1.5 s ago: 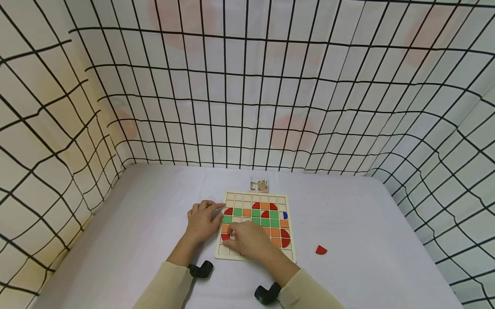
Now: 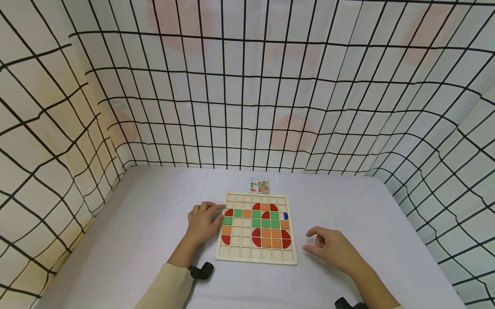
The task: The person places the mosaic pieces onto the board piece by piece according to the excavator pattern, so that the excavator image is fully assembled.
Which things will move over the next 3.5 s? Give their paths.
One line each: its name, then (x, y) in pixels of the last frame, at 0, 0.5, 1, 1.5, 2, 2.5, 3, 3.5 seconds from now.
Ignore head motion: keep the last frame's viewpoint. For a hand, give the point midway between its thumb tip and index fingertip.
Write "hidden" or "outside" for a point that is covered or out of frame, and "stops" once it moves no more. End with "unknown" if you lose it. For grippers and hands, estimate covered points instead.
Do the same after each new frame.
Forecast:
red quarter-circle mosaic piece: hidden (323, 250) (321, 249) (305, 243) (277, 242) (252, 242) (237, 238) (236, 239)
right hand: (308, 243) (322, 251) (321, 252) (304, 246) (277, 245) (252, 244) (237, 240) (236, 241)

